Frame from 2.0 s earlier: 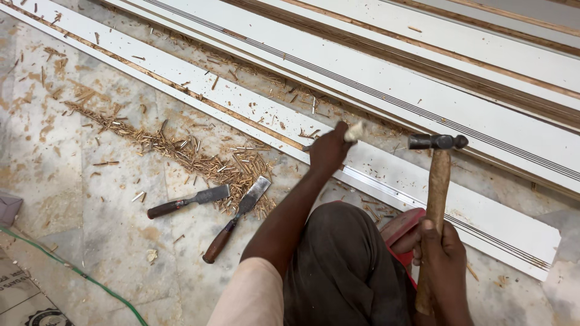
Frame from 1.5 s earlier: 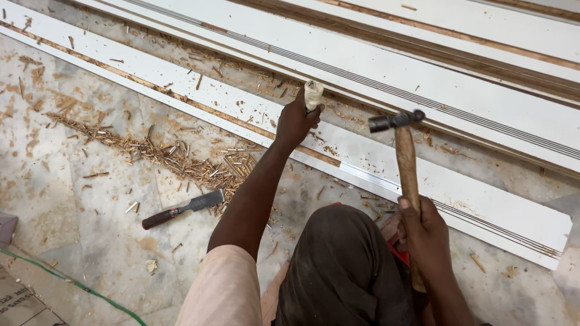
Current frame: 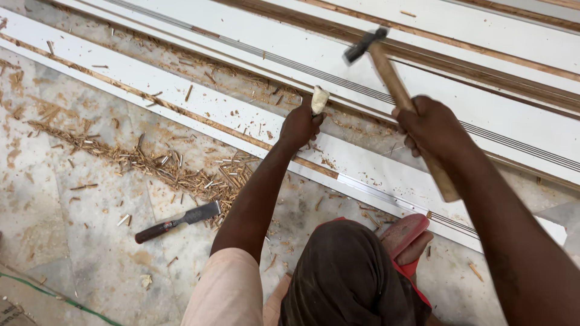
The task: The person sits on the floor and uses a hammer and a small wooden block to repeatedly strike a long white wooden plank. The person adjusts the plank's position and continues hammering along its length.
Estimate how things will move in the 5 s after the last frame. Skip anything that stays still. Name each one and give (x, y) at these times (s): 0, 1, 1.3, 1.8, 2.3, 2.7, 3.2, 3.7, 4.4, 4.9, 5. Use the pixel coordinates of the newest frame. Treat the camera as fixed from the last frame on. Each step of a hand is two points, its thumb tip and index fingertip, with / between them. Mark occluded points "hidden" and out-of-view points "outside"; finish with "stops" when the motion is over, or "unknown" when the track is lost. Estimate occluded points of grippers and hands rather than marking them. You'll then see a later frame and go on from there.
ball-peen hammer with wooden handle: (402, 101) (418, 195) (414, 202) (356, 156) (317, 151) (376, 154) (389, 204) (369, 197) (399, 218) (521, 301) (545, 324)
chisel with green, white-taped handle: (313, 112) (274, 139) (275, 143) (274, 148) (281, 151) (249, 171) (267, 150) (272, 159) (288, 132) (335, 126) (375, 148)
left hand: (324, 116)/(316, 106) (288, 132)/(288, 140) (288, 136)/(289, 143) (291, 145)/(291, 151) (298, 148)/(297, 153) (242, 162)/(254, 155) (281, 144)/(283, 142) (288, 155)/(290, 152) (308, 133)/(302, 136) (353, 136)/(345, 125) (387, 157)/(383, 137)
right hand: (395, 114)/(402, 122) (409, 206)/(414, 218) (406, 214)/(409, 224) (370, 216)/(389, 187) (342, 207)/(360, 177) (386, 192)/(404, 179) (395, 236)/(408, 229) (379, 240)/(392, 222) (408, 253)/(418, 245) (512, 315)/(499, 309) outside/(518, 321)

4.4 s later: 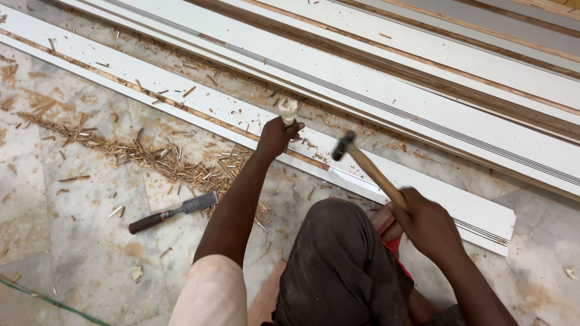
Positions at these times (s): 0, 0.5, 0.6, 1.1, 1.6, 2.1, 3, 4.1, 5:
ball-peen hammer with wooden handle: (381, 181) (473, 247) (491, 265) (505, 317) (508, 313) (515, 313) (515, 307) (536, 319) (512, 304)
chisel with green, white-taped handle: (286, 123) (328, 115) (359, 134) (469, 248) (477, 273) (475, 273) (475, 273) (477, 250) (482, 194)
short aluminium channel strip: (362, 183) (362, 183) (362, 183) (362, 183) (362, 183) (372, 183) outside outside outside
left hand: (303, 124)/(297, 128) (342, 122)/(336, 115) (369, 141)/(365, 127) (465, 259)/(466, 261) (471, 287)/(474, 287) (393, 188)/(400, 181) outside (478, 267)/(479, 265) (506, 209)/(506, 193)
right hand: (389, 207)/(396, 203) (468, 257)/(459, 258) (486, 267)/(473, 268) (509, 308)/(501, 308) (506, 304)/(506, 303) (513, 303)/(515, 304) (510, 301)/(522, 299) (535, 314)/(529, 312) (497, 304)/(498, 296)

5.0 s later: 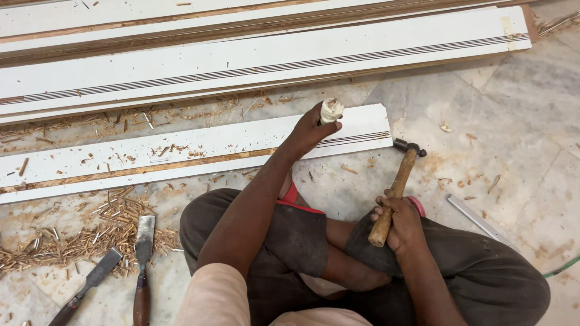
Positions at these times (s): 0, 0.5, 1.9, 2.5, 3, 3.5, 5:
ball-peen hammer with wooden handle: (396, 192) (395, 193) (403, 174) (386, 183) (522, 147) (455, 171) (403, 200)
left hand: (339, 125)/(338, 110) (339, 129)/(339, 113) (345, 130)/(342, 113) (344, 135)/(343, 121) (342, 134)/(343, 116) (341, 136)/(340, 117) (347, 136)/(347, 119)
right hand: (386, 200)/(387, 192) (384, 200)/(385, 193) (384, 208)/(388, 201) (375, 225)/(385, 206) (479, 222)/(487, 202) (435, 215)/(438, 208) (389, 216)/(390, 212)

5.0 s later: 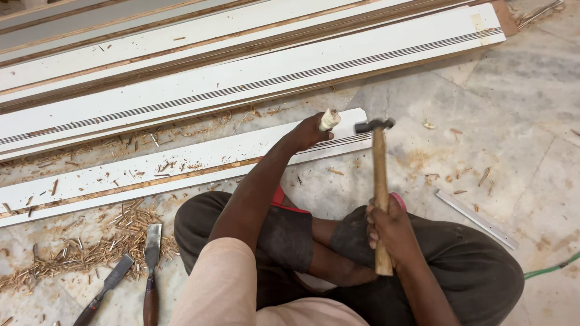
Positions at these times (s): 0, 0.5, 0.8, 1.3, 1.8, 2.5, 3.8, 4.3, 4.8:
ball-peen hammer with wooden handle: (381, 192) (374, 193) (446, 152) (415, 159) (388, 171) (364, 193) (345, 188) (373, 187) (366, 198)
chisel with green, white-taped handle: (321, 128) (324, 135) (322, 134) (322, 134) (312, 137) (286, 132) (288, 137) (312, 133) (307, 146)
left hand: (333, 136)/(333, 121) (337, 145)/(335, 126) (333, 144)/(332, 130) (331, 145)/(333, 130) (318, 147)/(321, 133) (299, 134)/(295, 120) (298, 143)/(296, 133) (316, 139)/(317, 125) (303, 149)/(307, 138)
right hand: (368, 208)/(370, 204) (361, 207)/(365, 203) (409, 187)/(419, 181) (381, 191)/(385, 186) (364, 196)/(369, 192) (352, 207)/(356, 206) (344, 214)/(354, 203) (362, 208)/(366, 204) (358, 213)/(361, 210)

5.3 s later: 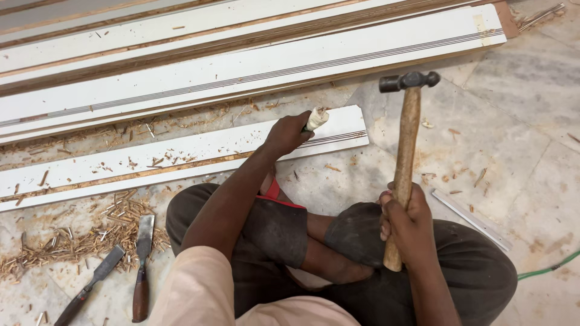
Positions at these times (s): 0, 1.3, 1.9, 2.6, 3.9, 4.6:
ball-peen hammer with wooden handle: (404, 168) (366, 183) (354, 181) (382, 168) (356, 180) (348, 184)
chisel with green, white-taped handle: (306, 128) (312, 130) (281, 141) (298, 128) (304, 128) (285, 128)
left hand: (313, 135)/(311, 117) (315, 140)/(317, 124) (285, 147)/(286, 134) (307, 136)/(306, 120) (309, 138)/(307, 122) (289, 136)/(288, 121)
right hand: (388, 197)/(389, 187) (355, 203)/(357, 196) (346, 201)/(347, 198) (368, 191)/(371, 181) (345, 202)/(347, 195) (339, 202)/(340, 197)

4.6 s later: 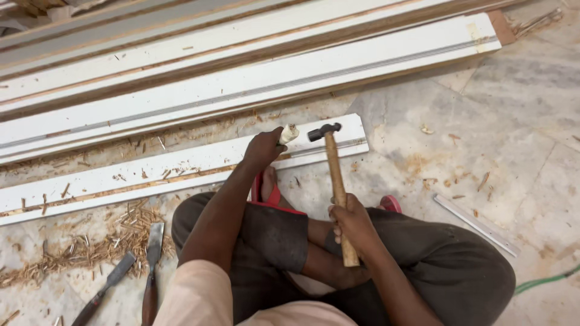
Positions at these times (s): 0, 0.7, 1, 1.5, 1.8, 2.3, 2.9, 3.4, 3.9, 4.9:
ball-peen hammer with wooden handle: (339, 190) (341, 192) (343, 188) (334, 189) (388, 150) (390, 165) (399, 174) (356, 172) (336, 167) (380, 168)
chisel with green, white-taped handle: (280, 141) (283, 141) (282, 143) (292, 144) (301, 139) (312, 140) (298, 132) (279, 138) (284, 138) (308, 138)
left hand: (284, 148)/(283, 134) (296, 143)/(290, 134) (294, 144)/(288, 135) (305, 147)/(300, 140) (310, 145)/(305, 139) (316, 148)/(312, 141) (307, 140)/(301, 134) (289, 142)/(288, 138) (294, 140)/(291, 135) (313, 146)/(310, 139)
right hand: (330, 208)/(332, 203) (331, 205)/(336, 205) (332, 203)/(337, 199) (334, 210)/(343, 196) (358, 196)/(366, 187) (360, 199)/(366, 190) (377, 194)/(382, 187) (345, 202)/(349, 188) (333, 197)/(339, 188) (364, 191)/(368, 184)

